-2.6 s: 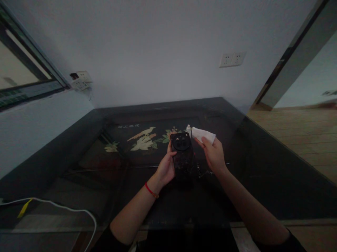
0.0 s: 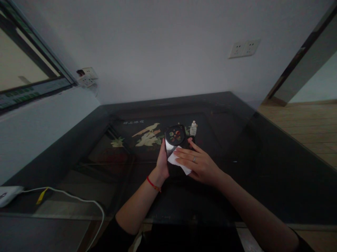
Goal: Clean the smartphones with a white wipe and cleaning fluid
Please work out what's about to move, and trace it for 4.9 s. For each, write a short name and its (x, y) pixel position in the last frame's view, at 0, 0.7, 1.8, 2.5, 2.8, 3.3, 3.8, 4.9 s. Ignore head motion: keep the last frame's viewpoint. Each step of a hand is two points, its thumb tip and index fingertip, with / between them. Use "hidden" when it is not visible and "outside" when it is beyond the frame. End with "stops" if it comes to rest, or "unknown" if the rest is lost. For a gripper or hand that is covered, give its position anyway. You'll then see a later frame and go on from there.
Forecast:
black phone case: (176, 150) (178, 150) (189, 166) (186, 159) (183, 155) (188, 165) (179, 151) (168, 149)
white wipe: (180, 160) (188, 154) (194, 144) (190, 144) (186, 153) (194, 143) (191, 147) (205, 136)
left hand: (167, 139)/(185, 138) (167, 139)/(187, 137) (180, 146)/(200, 156) (177, 143)/(194, 144) (172, 142)/(188, 142) (182, 145)/(199, 151) (169, 139)/(185, 138) (176, 139)/(165, 130)
right hand: (185, 168)/(174, 163) (192, 162)/(183, 157) (199, 147)/(189, 138) (196, 148)/(183, 141) (191, 158)/(179, 152) (197, 149)/(187, 142) (194, 155)/(185, 149) (208, 131)/(202, 135)

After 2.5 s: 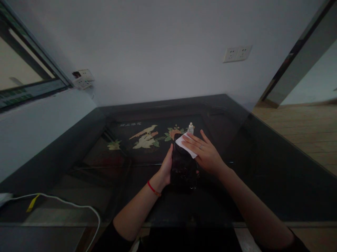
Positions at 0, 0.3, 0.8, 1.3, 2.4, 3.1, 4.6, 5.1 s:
black phone case: (184, 161) (180, 157) (186, 167) (177, 153) (166, 151) (162, 151) stops
white wipe: (187, 146) (183, 154) (191, 145) (188, 149) (202, 137) (198, 144) (178, 158) (191, 141)
left hand: (174, 144)/(191, 146) (170, 144)/(185, 144) (179, 147)/(196, 153) (167, 141)/(183, 140) (174, 141)/(163, 132) (183, 148)/(180, 138) (170, 140)/(178, 135) (175, 142)/(185, 136)
right hand: (193, 150)/(180, 143) (189, 159)/(177, 154) (194, 150)/(184, 144) (191, 156)/(182, 150) (205, 133)/(199, 136) (199, 139)/(195, 142) (183, 165)/(169, 158) (194, 147)/(183, 138)

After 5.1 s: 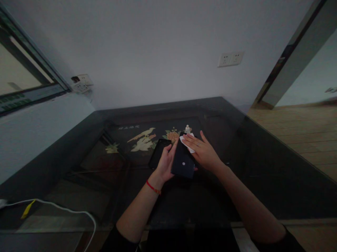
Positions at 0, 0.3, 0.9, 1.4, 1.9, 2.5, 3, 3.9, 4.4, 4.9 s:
blue smartphone: (184, 155) (180, 152) (179, 154) (171, 148) (181, 155) (184, 158) (180, 152) (167, 145) (169, 148) (174, 148)
white wipe: (187, 143) (181, 152) (190, 141) (178, 163) (193, 138) (195, 139) (191, 139) (178, 153) (171, 161) (173, 166)
left hand: (172, 144)/(182, 138) (168, 143)/(178, 138) (172, 144)/(180, 137) (163, 142)/(172, 136) (173, 145)/(182, 138) (179, 148)/(185, 138) (172, 144)/(179, 138) (159, 142)/(166, 135) (157, 144)/(167, 137) (160, 143)/(167, 134)
right hand: (191, 149)/(180, 140) (185, 159)/(172, 152) (192, 148)/(182, 140) (182, 172)/(168, 166) (196, 144)/(188, 134) (198, 142)/(188, 135) (192, 146)/(188, 133) (181, 160)/(174, 145) (174, 169)/(163, 162) (174, 170)/(166, 165)

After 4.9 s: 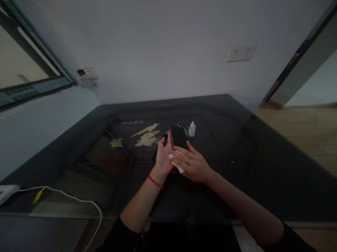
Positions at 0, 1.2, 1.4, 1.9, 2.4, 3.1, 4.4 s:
blue smartphone: (179, 144) (187, 149) (187, 150) (185, 152) (186, 154) (181, 151) (184, 148)
white wipe: (177, 162) (207, 134) (198, 133) (183, 148) (194, 137) (194, 137) (199, 135)
left hand: (164, 138)/(172, 130) (180, 141)/(180, 133) (179, 141)/(182, 132) (175, 141)/(184, 137) (178, 141)/(187, 136) (174, 140)/(183, 134) (188, 146)/(185, 137)
right hand: (178, 166)/(170, 160) (210, 129)/(202, 131) (198, 138)/(192, 131) (184, 157)/(174, 150) (195, 144)/(185, 136) (195, 145)/(186, 137) (211, 133)/(201, 131)

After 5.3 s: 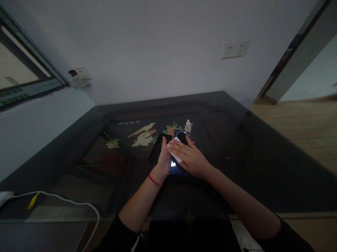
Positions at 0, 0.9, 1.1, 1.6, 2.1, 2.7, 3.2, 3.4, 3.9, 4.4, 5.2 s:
blue smartphone: (180, 153) (172, 146) (169, 142) (172, 146) (174, 147) (179, 149) (179, 149) (178, 149) (182, 153) (175, 148) (183, 156)
white wipe: (176, 149) (170, 163) (172, 165) (179, 160) (185, 147) (177, 132) (185, 134) (179, 140) (179, 139) (178, 148) (183, 140)
left hand: (166, 138)/(188, 139) (157, 135)/(180, 132) (153, 134)/(174, 128) (158, 134)/(180, 131) (160, 134)/(182, 133) (165, 136)/(184, 135) (165, 136)/(183, 133) (163, 136)/(182, 133) (170, 138)/(187, 138) (159, 135)/(181, 133) (170, 138)/(186, 136)
right hand: (177, 158)/(167, 149) (172, 178)/(161, 165) (175, 180)/(163, 167) (183, 181)/(171, 160) (186, 167)/(179, 145) (172, 146)/(170, 127) (183, 147)/(179, 130) (179, 156)/(173, 138) (177, 154)/(173, 135) (178, 162)/(170, 150) (182, 154)/(178, 136)

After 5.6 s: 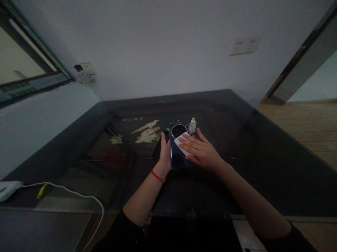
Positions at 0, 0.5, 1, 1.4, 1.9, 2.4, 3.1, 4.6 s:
blue smartphone: (180, 146) (189, 154) (178, 146) (178, 145) (178, 144) (189, 156) (178, 148) (187, 143)
white wipe: (184, 143) (191, 137) (177, 155) (177, 150) (187, 140) (197, 139) (207, 140) (212, 144)
left hand: (165, 132)/(184, 130) (177, 138)/(193, 137) (161, 133)/(184, 132) (164, 133)/(185, 132) (163, 133)/(182, 130) (180, 137)/(196, 139) (175, 136)/(182, 135) (183, 142)/(182, 131)
right hand: (185, 157)/(177, 145) (188, 147)/(185, 132) (176, 173)/(169, 154) (175, 174)/(170, 148) (184, 153)/(181, 135) (193, 142)/(189, 130) (206, 141)/(202, 137) (186, 148)/(189, 132)

